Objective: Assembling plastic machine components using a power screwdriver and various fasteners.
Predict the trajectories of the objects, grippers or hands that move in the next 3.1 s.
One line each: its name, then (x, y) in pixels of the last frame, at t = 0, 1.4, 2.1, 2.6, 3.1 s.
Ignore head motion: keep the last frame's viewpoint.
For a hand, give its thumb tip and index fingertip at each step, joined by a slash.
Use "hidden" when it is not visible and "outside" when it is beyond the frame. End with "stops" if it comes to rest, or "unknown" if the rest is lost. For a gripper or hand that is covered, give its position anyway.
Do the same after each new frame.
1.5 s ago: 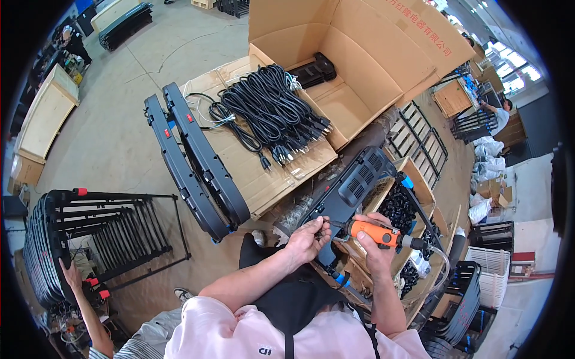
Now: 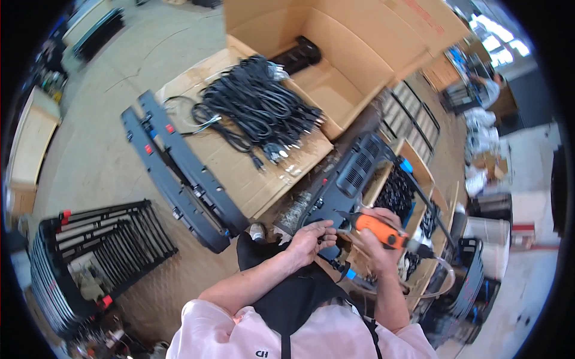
orange power screwdriver: (381, 232) (354, 267) stops
black plastic console with metal tube frame: (349, 182) (349, 182) (349, 182) (341, 191) (331, 175)
left hand: (323, 228)/(332, 226) (357, 269)/(337, 266) (352, 265)/(339, 263) (356, 264)/(349, 260) (346, 271)/(332, 266)
right hand: (364, 233)/(377, 213) (356, 265)/(350, 262) (345, 287)/(339, 290) (393, 265)/(388, 262) (414, 179)/(417, 177)

